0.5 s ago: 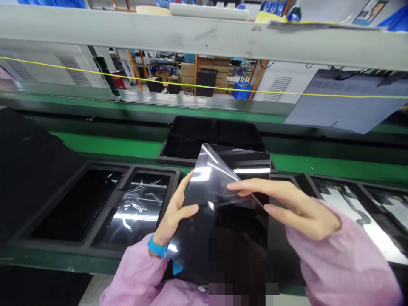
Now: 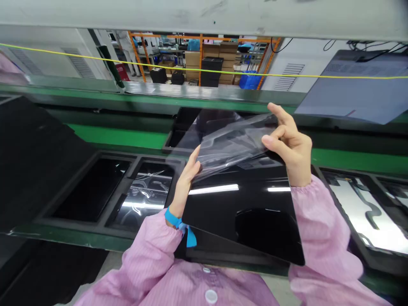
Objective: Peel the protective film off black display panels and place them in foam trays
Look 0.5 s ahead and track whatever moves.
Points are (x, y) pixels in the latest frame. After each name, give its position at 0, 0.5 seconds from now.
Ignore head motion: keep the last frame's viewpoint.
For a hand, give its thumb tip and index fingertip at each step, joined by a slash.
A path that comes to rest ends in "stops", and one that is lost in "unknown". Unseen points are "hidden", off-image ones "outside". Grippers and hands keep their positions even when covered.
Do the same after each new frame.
clear protective film: (226, 149) (232, 171)
left hand: (200, 161)/(199, 145) (207, 164)/(209, 151)

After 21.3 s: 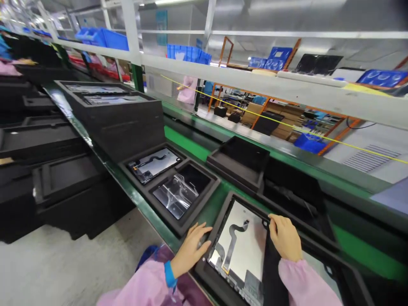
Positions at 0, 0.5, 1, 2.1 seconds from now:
silver-backed display panel with flex cable: (240, 251) (240, 251) (240, 251) (256, 248)
left hand: (210, 243)/(212, 231) (210, 245)/(213, 230) (210, 242)/(213, 229) (211, 233)/(216, 231)

